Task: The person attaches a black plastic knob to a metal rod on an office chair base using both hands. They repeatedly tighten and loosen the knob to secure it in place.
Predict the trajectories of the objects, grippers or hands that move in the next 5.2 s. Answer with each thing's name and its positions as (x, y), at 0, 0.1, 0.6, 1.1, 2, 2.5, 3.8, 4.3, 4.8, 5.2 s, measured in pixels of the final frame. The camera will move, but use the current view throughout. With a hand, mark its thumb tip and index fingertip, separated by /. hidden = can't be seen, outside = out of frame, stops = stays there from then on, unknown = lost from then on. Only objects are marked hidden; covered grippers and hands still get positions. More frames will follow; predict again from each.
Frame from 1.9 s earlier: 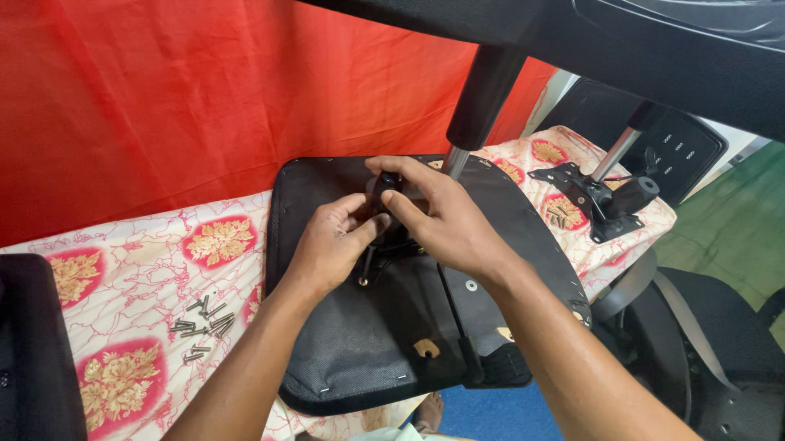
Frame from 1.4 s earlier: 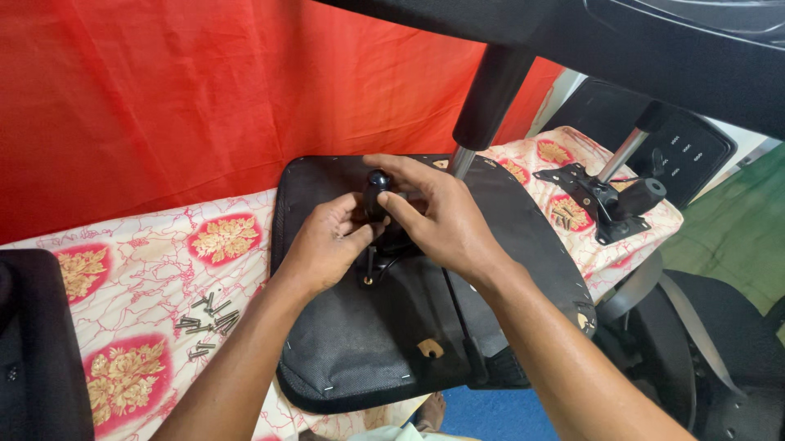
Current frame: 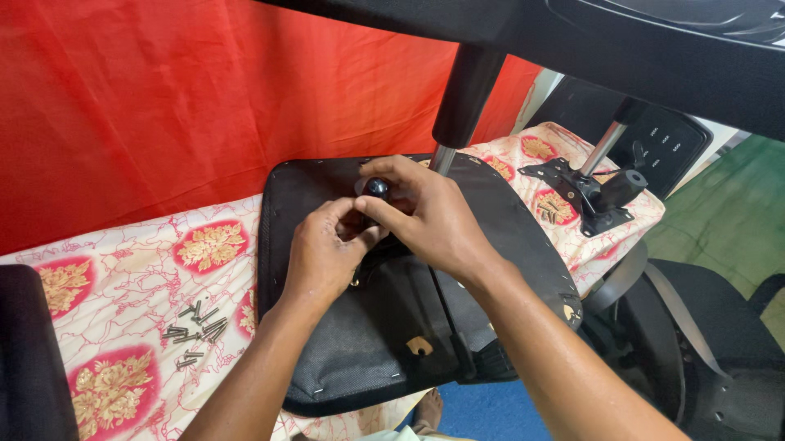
left hand: (377, 231)/(363, 214) (370, 225)/(356, 204) (379, 224)/(369, 201) (389, 233)/(366, 222) (391, 231)/(380, 211) (383, 232)/(371, 203) (380, 221)/(370, 187) (374, 211)/(370, 185) (382, 223)/(373, 187) (385, 225)/(384, 208)
right hand: (363, 204)/(367, 175) (368, 200)/(359, 167) (368, 203)/(359, 173) (362, 200)/(387, 190) (364, 204)/(393, 192) (360, 205)/(375, 189) (381, 192)/(368, 169) (375, 191)/(364, 161) (365, 201)/(365, 185) (365, 208)/(374, 173)

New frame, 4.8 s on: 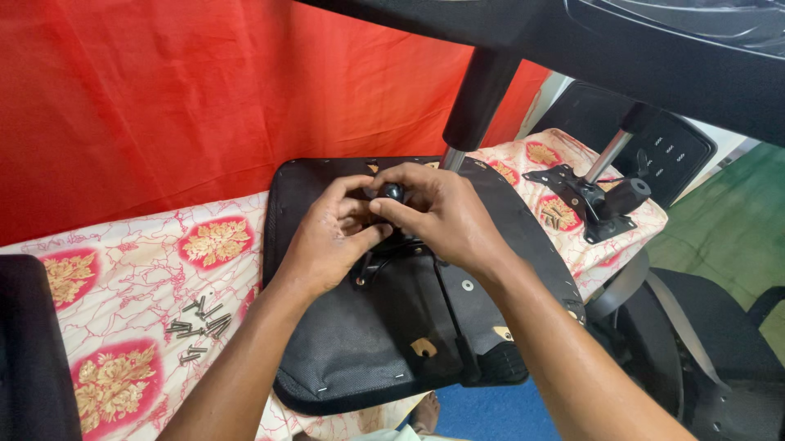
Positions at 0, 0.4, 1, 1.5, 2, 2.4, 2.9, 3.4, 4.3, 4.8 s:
left hand: (388, 227)/(380, 191) (390, 229)/(390, 212) (386, 224)/(390, 206) (380, 220)/(370, 201) (377, 216)/(364, 194) (382, 219)/(378, 197) (384, 213)/(378, 193) (389, 217)/(371, 187) (387, 223)/(376, 200) (391, 223)/(375, 201)
right hand: (374, 204)/(373, 188) (374, 212)/(382, 177) (375, 199)/(388, 182) (367, 200)/(367, 176) (372, 197)/(376, 164) (370, 196)/(383, 175) (379, 196)/(377, 166) (372, 192)/(381, 162) (373, 201)/(388, 187) (379, 196)/(386, 171)

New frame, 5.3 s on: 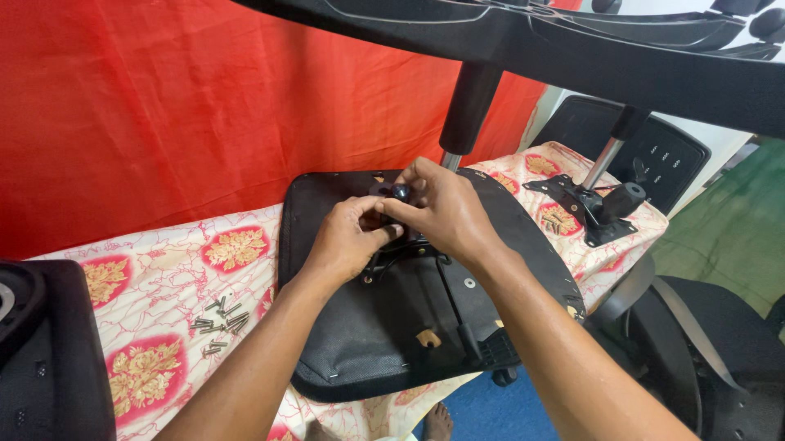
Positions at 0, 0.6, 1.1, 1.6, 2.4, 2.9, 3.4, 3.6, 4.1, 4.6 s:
black-handled screwdriver: (397, 198) (393, 206) (385, 207) (389, 208) (385, 211) (384, 207) (388, 206) (396, 195) (397, 207) (394, 204)
right hand: (383, 202)/(404, 187) (392, 212)/(380, 187) (387, 198)/(373, 181) (393, 186)/(385, 177) (382, 190)/(381, 170) (387, 185)/(382, 165) (393, 184)/(388, 163) (381, 199)/(391, 181) (400, 192)/(397, 180) (402, 179)/(395, 161)

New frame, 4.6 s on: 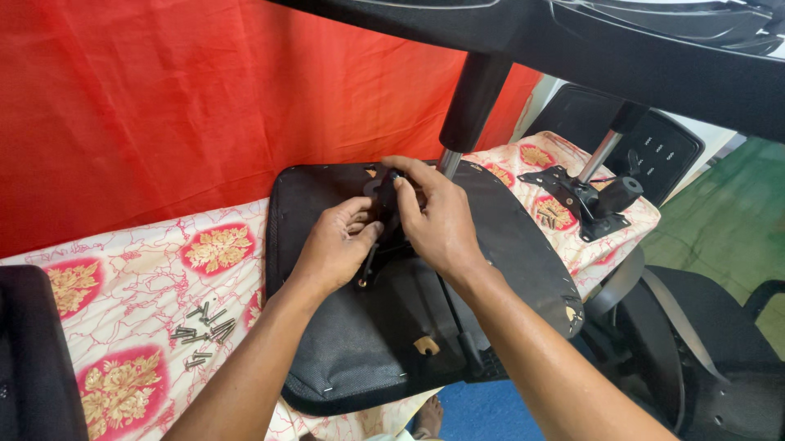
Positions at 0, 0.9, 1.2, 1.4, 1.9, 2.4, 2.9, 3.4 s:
black-handled screwdriver: (385, 202) (380, 195) (378, 203) (384, 196) (371, 209) (372, 210) (377, 207) (379, 204)
right hand: (394, 177)/(386, 157) (371, 189)/(374, 167) (382, 186)/(379, 169) (369, 196)/(372, 179) (365, 195)/(370, 177) (373, 192)/(374, 172) (381, 183)/(374, 167) (386, 181)/(379, 163)

